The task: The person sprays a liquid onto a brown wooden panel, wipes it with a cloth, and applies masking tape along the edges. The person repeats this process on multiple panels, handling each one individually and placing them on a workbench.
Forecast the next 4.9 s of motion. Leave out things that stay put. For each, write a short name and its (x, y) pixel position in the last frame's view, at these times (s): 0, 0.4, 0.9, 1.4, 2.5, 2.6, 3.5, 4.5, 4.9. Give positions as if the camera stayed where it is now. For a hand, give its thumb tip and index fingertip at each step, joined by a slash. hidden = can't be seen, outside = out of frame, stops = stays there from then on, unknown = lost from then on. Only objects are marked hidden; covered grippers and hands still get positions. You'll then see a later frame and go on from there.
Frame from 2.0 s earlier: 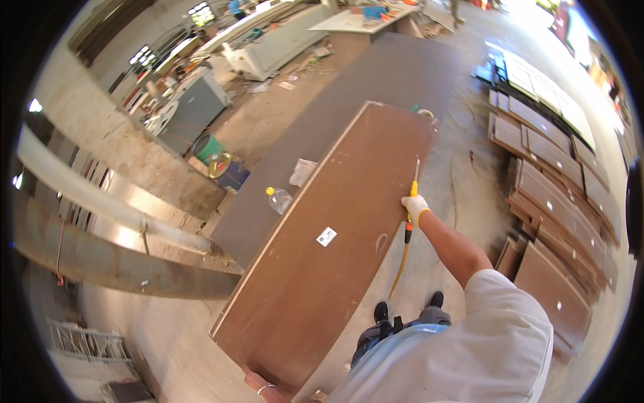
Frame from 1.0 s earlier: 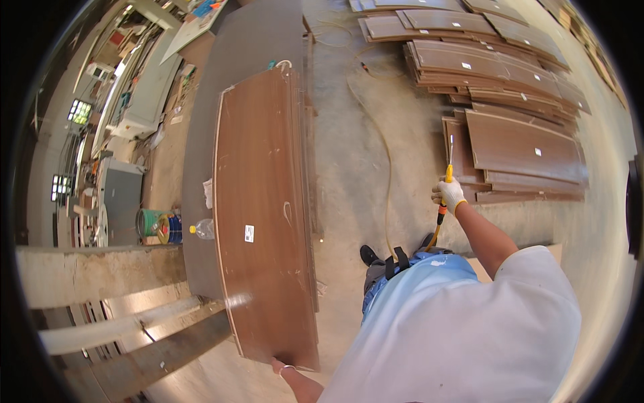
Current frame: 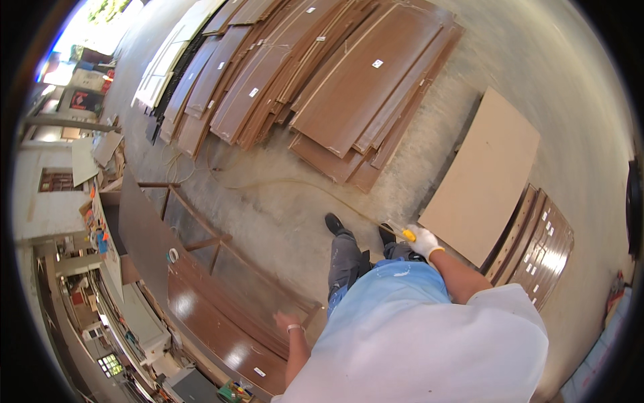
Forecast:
yellow air blow gun with hose: (408, 235) (404, 225) (369, 224) (352, 206) (430, 88) (430, 87) (336, 179) (384, 231) (394, 187)
wide brown wooden panel: (366, 81) (366, 81) (362, 90) (354, 90) (323, 105) (324, 106) (309, 129) (319, 163) (313, 153)
left hand: (290, 313)/(280, 310) (310, 213)/(311, 213) (330, 152)/(330, 158) (319, 176)/(322, 181) (239, 238)/(248, 247) (239, 239)/(248, 248) (264, 251)/(271, 256) (289, 236)/(297, 244) (277, 241)/(289, 251)
right hand: (410, 238)/(406, 227) (403, 227)/(407, 219) (366, 224)/(372, 220) (353, 207)/(361, 212) (428, 98)/(427, 104) (427, 97)/(427, 102) (345, 183)/(350, 183) (386, 237)/(388, 235) (397, 199)/(400, 205)

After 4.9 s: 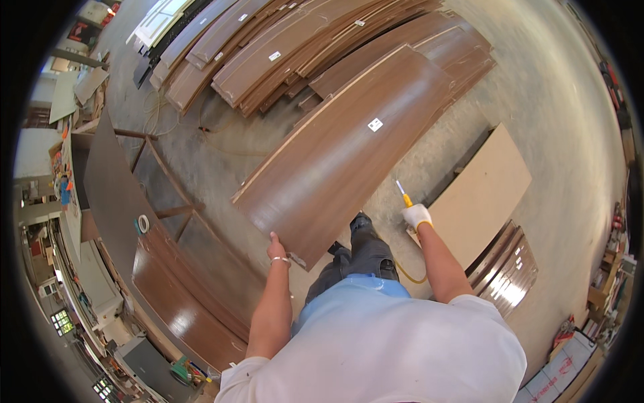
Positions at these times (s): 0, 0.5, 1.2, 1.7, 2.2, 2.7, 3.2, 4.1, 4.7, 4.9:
yellow air blow gun with hose: (406, 199) (433, 159) (420, 142) (352, 159) (232, 286) (223, 312) (222, 312) (301, 245) (393, 190) (437, 207)
wide brown wooden panel: (350, 149) (348, 145) (322, 171) (274, 265) (252, 368) (248, 376) (248, 369) (245, 357) (221, 350) (221, 350)
left hand: (272, 229)/(280, 241) (256, 234)/(267, 247) (253, 261)/(267, 271) (287, 363)/(303, 359) (356, 402)/(361, 392) outside/(361, 395) outside (331, 399)/(342, 396) (302, 273)/(292, 268) (331, 232)/(328, 229)
right hand: (407, 212)/(407, 218) (426, 161)/(428, 170) (405, 142)/(401, 146) (339, 170)/(343, 174) (242, 296)/(242, 292) (233, 320)/(233, 315) (234, 316)/(231, 312) (313, 257)/(305, 248) (393, 207)/(390, 196) (432, 217)/(428, 208)

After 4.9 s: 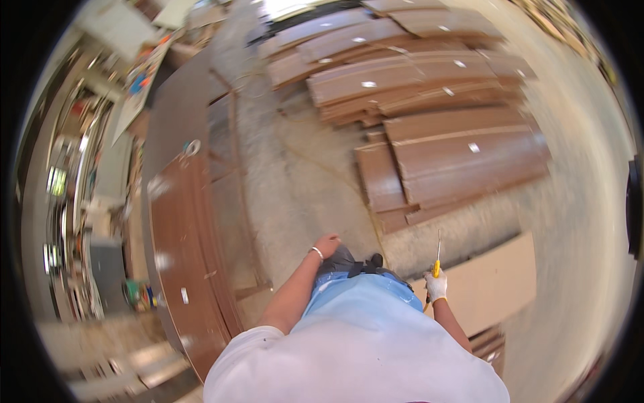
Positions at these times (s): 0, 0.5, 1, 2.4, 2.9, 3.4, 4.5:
yellow air blow gun with hose: (437, 269) (410, 298) (376, 250) (418, 212) (384, 223) (473, 186) (473, 164)
narrow brown wooden panel: (468, 158) (468, 158) (469, 153) (442, 161) (437, 164) (435, 148) (403, 142)
left hand: (339, 241)/(338, 239) (363, 211)/(357, 212) (394, 160)/(390, 147) (355, 173)/(354, 178) (357, 184)/(351, 194) (342, 176)/(336, 180) (257, 172)/(251, 183)
right hand: (429, 275)/(430, 267) (402, 297)/(402, 299) (372, 251)/(378, 251) (410, 212)/(410, 222) (387, 226)/(387, 232) (466, 190)/(463, 195) (471, 170)/(469, 175)

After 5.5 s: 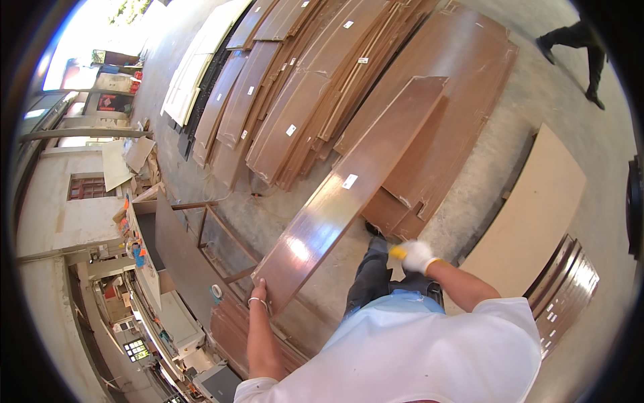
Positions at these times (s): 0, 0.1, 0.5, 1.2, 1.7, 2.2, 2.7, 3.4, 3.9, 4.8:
yellow air blow gun with hose: (397, 252) (380, 290) (372, 286) (363, 278) (367, 284) (438, 206) (417, 223) (414, 193) (274, 234) (267, 360)
narrow brown wooden panel: (347, 191) (346, 189) (351, 191) (356, 200) (340, 222) (344, 225) (342, 238) (302, 291) (251, 396) (309, 371)
left hand: (261, 276)/(263, 285) (263, 274)/(264, 284) (268, 273)/(270, 283) (281, 284)/(289, 287) (286, 284)/(292, 285) (293, 290)/(301, 296) (299, 295)/(310, 303) (296, 331)/(310, 336) outside/(337, 401) outside
right hand: (402, 261)/(403, 256) (390, 281)/(388, 276) (379, 282)/(380, 279) (377, 280)/(381, 276) (378, 278)/(380, 276) (436, 217)/(439, 221) (416, 232)/(419, 231) (401, 197)/(401, 201) (276, 251)/(276, 245) (273, 366)/(272, 358)

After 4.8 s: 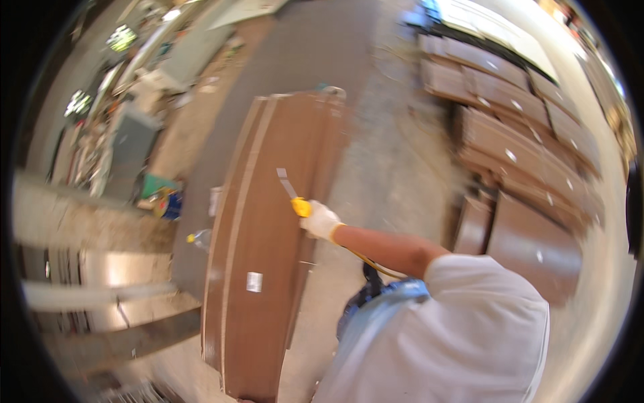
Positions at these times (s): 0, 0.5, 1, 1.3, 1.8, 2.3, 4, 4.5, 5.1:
yellow air blow gun with hose: (301, 207) (392, 232) (391, 268) (396, 281) (408, 246) (441, 224) (244, 201) hidden hidden
narrow brown wooden panel: (264, 252) (271, 205) (390, 255) stops
left hand: (244, 379)/(249, 385) (215, 269)/(205, 275) (398, 214)/(395, 223) (393, 227)/(387, 239) (325, 292)/(326, 294) (322, 291)/(324, 293) (272, 302)/(270, 298) (280, 338)/(269, 337) (262, 371)/(253, 375)
right hand: (301, 221)/(307, 213) (412, 246)/(410, 233) (424, 295)/(423, 292) (430, 305)/(428, 302) (430, 265)/(435, 253) (440, 232)/(456, 233) (307, 77)/outside (181, 107)/(174, 74) (229, 197)/(229, 194)

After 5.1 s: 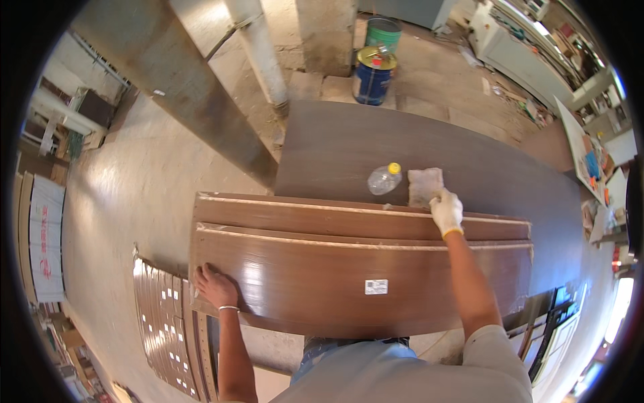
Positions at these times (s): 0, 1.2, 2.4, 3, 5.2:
off-white wiping cloth: (426, 186) (424, 259) (409, 262) stops
left hand: (217, 276)/(205, 265) (221, 230)/(209, 228) (206, 218)/(202, 217) (173, 205)/(173, 197) unknown
right hand: (435, 200)/(436, 196) (441, 264)/(435, 253) (428, 268)/(422, 256) (426, 266)/(422, 254) (432, 264)/(420, 250)

